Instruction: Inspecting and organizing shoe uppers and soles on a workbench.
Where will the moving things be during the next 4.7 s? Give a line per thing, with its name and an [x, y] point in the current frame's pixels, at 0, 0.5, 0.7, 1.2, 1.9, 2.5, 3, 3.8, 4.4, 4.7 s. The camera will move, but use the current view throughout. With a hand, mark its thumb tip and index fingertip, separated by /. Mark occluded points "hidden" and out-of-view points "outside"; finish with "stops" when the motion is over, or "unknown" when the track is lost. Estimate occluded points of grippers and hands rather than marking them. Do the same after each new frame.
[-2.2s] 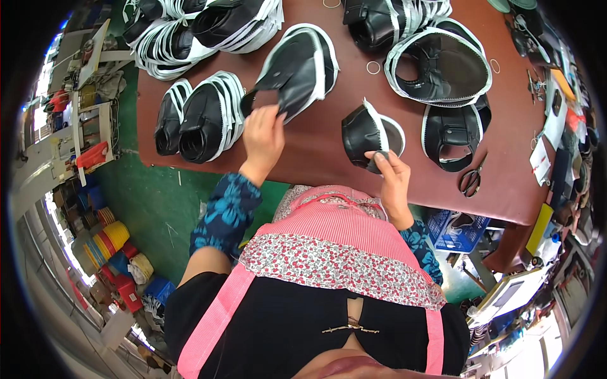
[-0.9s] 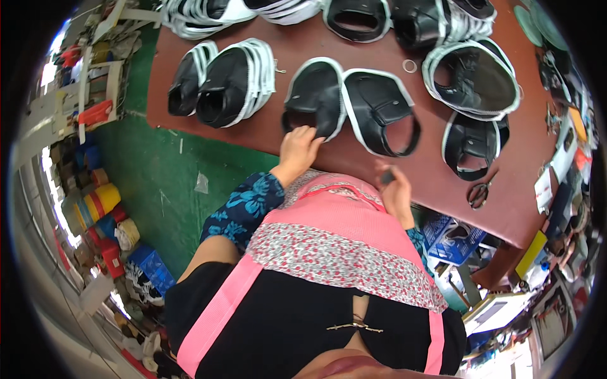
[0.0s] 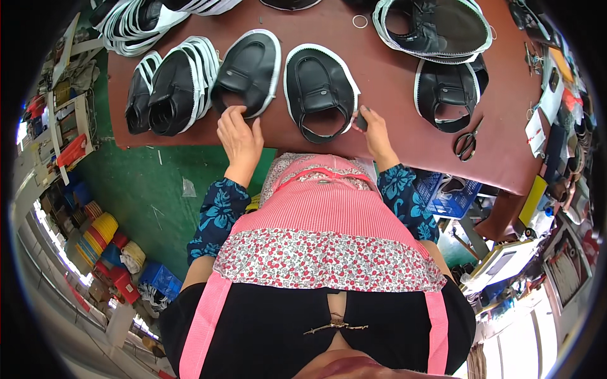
black shoe upper with white trim: [321, 92] [327, 86] [336, 86] [322, 2] outside stops
black shoe upper with white trim: [432, 28] [432, 28] [432, 28] [434, 22] [346, 52] [357, 85] [354, 82] [355, 89] stops
small dark hand tool: [361, 121] [348, 99] [359, 89] [397, 43] [405, 86] [408, 114] [356, 80] hidden hidden hidden
left hand: [262, 118]/[255, 111] [339, 125]/[345, 115] [340, 125]/[350, 109] [307, 59]/[309, 38] [344, 80]/[349, 67] [369, 133]/[362, 120] [360, 105]/[362, 109] [356, 98]/[358, 109] stops
right hand: [362, 106]/[354, 111] [343, 97]/[343, 102] [350, 86]/[355, 92] [385, 35]/[392, 36] [363, 99]/[354, 98] [405, 107]/[399, 106] [350, 85]/[356, 79] [357, 80]/[360, 72] [337, 77]/[339, 67] [355, 66]/[362, 57]

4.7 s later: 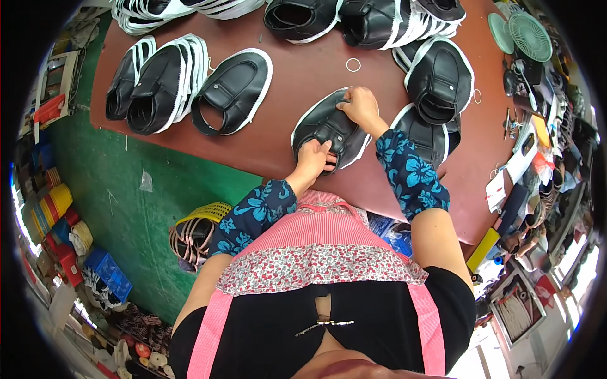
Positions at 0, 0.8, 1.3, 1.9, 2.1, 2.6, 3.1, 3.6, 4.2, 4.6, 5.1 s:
black shoe upper with white trim: [331, 130] [332, 129] [338, 127] [284, 119] [259, 139] [338, 142] [283, 124] [306, 140] [305, 129] [314, 142] [303, 55]
black shoe upper with white trim: hidden hidden hidden [336, 130] [336, 130] [346, 105] [279, 114] [306, 131] [293, 110] [304, 126] [296, 45]
black shoe upper with white trim: hidden hidden hidden hidden hidden [346, 138] [346, 138] [346, 138] [348, 132] [359, 130] [348, 63]
small dark hand tool: hidden hidden hidden [370, 159] [367, 156] [369, 158] [372, 160] [371, 146] [370, 97] [369, 162] [393, 175]
left hand: [329, 140]/[330, 150] [309, 135]/[326, 149] [315, 136]/[330, 147] [261, 136]/[271, 135] [262, 152]/[263, 144] [326, 180]/[328, 165] [256, 144]/[264, 134] [316, 177]/[313, 157] [318, 164]/[317, 154] [321, 192]/[312, 183] [311, 116]/[299, 99]
right hand: [335, 110]/[344, 102] [324, 142]/[332, 136] [336, 117]/[344, 116] [366, 153]/[365, 155] [364, 152]/[363, 153] [361, 150]/[359, 149] [375, 153]/[372, 155] [363, 141]/[369, 142] [364, 96]/[372, 98] [369, 154]/[369, 159] [389, 175]/[398, 176]

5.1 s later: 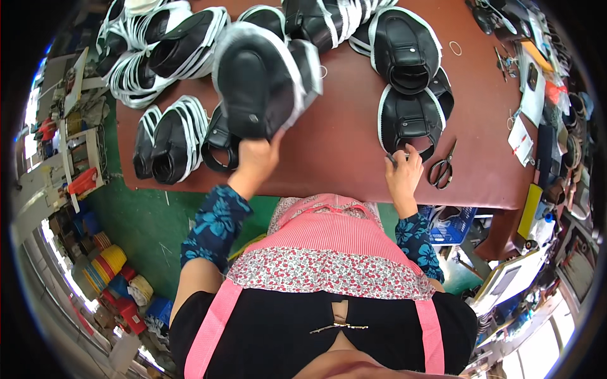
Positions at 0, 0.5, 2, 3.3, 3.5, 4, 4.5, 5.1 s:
black shoe upper with white trim: [256, 83] [240, 57] [289, 82] [300, 107] [304, 129] [294, 140] [300, 134] [301, 133]
black shoe upper with white trim: [256, 76] [243, 56] hidden hidden hidden hidden hidden hidden
small dark hand tool: [391, 157] [365, 146] hidden hidden hidden hidden hidden hidden
left hand: [284, 130]/[269, 120] [260, 102]/[252, 95] [304, 113]/[297, 104] [320, 144]/[315, 139] [302, 178]/[302, 170] [312, 178]/[311, 170] [301, 165]/[302, 164] [302, 161]/[301, 163]
right hand: [387, 158]/[396, 156] [362, 145]/[369, 143] [308, 84]/[317, 104] [337, 111]/[341, 125] [364, 106]/[366, 122] [311, 154]/[321, 158] [318, 154]/[325, 159] [326, 152]/[332, 158]

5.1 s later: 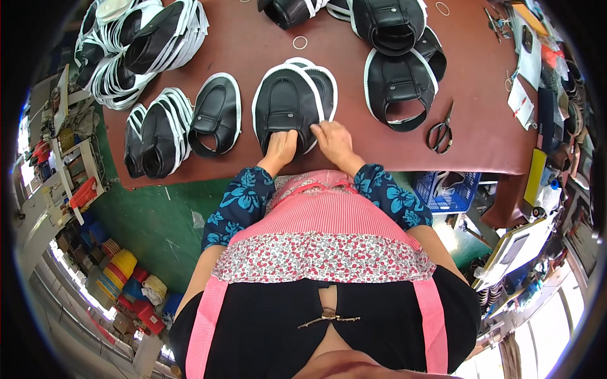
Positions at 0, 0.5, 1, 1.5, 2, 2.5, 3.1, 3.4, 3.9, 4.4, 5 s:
black shoe upper with white trim: [287, 108] [287, 108] [285, 113] [216, 38] [231, 39] stops
black shoe upper with white trim: [400, 89] [400, 89] [400, 89] [397, 84] [353, 114] [340, 121] [342, 119] [312, 114] [210, 119] [234, 113] [234, 113]
black shoe upper with white trim: [433, 53] [433, 53] [433, 53] [433, 53] [433, 53] [433, 53] [423, 60] [398, 100] [376, 105] [381, 107] [374, 110]
small dark hand tool: hidden hidden hidden hidden hidden hidden hidden hidden [353, 158] [400, 115] hidden
left hand: [292, 137]/[292, 139] [292, 137]/[292, 139] [311, 156]/[295, 153] [251, 62]/[240, 68] [366, 133]/[366, 110] [369, 142]/[364, 121] [358, 166]/[350, 153] [320, 160]/[322, 146] [223, 155]/[216, 145] [371, 151]/[370, 124] unknown
right hand: [315, 125]/[324, 130] [327, 102]/[337, 109] [327, 106]/[336, 114] [373, 128]/[382, 130] [381, 117]/[386, 121] [356, 100]/[364, 98] [420, 94]/[426, 91] [378, 147]/[386, 144] [348, 161]/[352, 153] [396, 112]/[399, 119] [348, 100]/[356, 96]

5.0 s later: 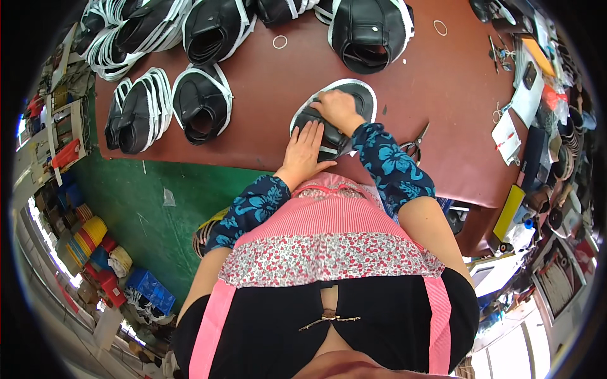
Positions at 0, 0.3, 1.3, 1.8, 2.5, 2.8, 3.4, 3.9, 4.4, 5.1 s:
black shoe upper with white trim: [334, 117] [327, 118] [206, 26] [199, 29] [199, 21] [200, 22] [199, 25] [207, 21] [198, 26] [215, 21]
black shoe upper with white trim: [370, 33] [370, 33] [378, 35] [357, 79] stops
right hand: [314, 104]/[323, 101] [349, 92]/[359, 92] [350, 86]/[357, 85] [237, 33]/[247, 40] [215, 20]/[226, 25] [219, 23]/[232, 27] [220, 25]/[230, 34] [229, 12]/[238, 20] [219, 33]/[229, 42] [300, 76]/[310, 89]

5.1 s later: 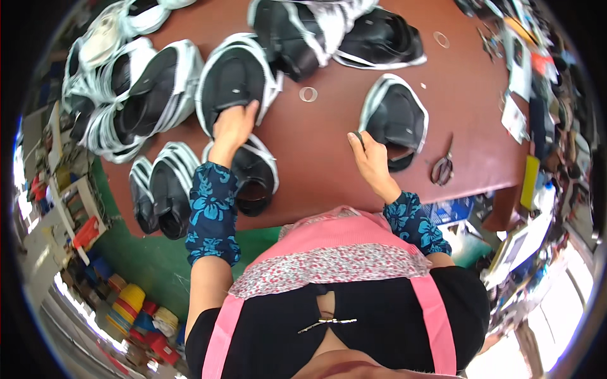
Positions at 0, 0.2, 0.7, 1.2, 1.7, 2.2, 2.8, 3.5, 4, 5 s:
black shoe upper with white trim: [233, 87] [231, 82] [249, 86] [249, 86] [249, 86] [249, 86] hidden hidden hidden hidden
black shoe upper with white trim: [394, 120] [394, 120] [395, 121] [400, 123] [384, 120] [327, 160] [262, 118] [233, 93] stops
black shoe upper with white trim: hidden hidden hidden hidden hidden [386, 122] [382, 136] [366, 148] [354, 178] [355, 114]
nested black shoe uppers: [381, 40] [381, 40] [381, 40] [381, 40] [381, 40] [381, 40] [381, 40] [376, 42] [419, 137] [418, 134]
small dark hand tool: hidden hidden hidden [425, 89] [430, 110] [434, 130] hidden hidden hidden [431, 150]
left hand: [249, 99]/[239, 109] [248, 93]/[232, 110] [405, 159]/[397, 127] [402, 157]/[392, 132] [401, 138]/[396, 148] [318, 176]/[329, 166] [302, 148]/[297, 147] [387, 189]/[381, 170] [352, 212]/[350, 207] [388, 161]/[377, 156]
right hand: [351, 135]/[360, 145] [414, 143]/[413, 152] [380, 116]/[382, 107] [415, 87]/[421, 89] [409, 126]/[415, 127] [434, 122]/[432, 128] [405, 148]/[409, 157] [413, 52]/[411, 48] [427, 147]/[431, 142] [436, 142]/[429, 143]

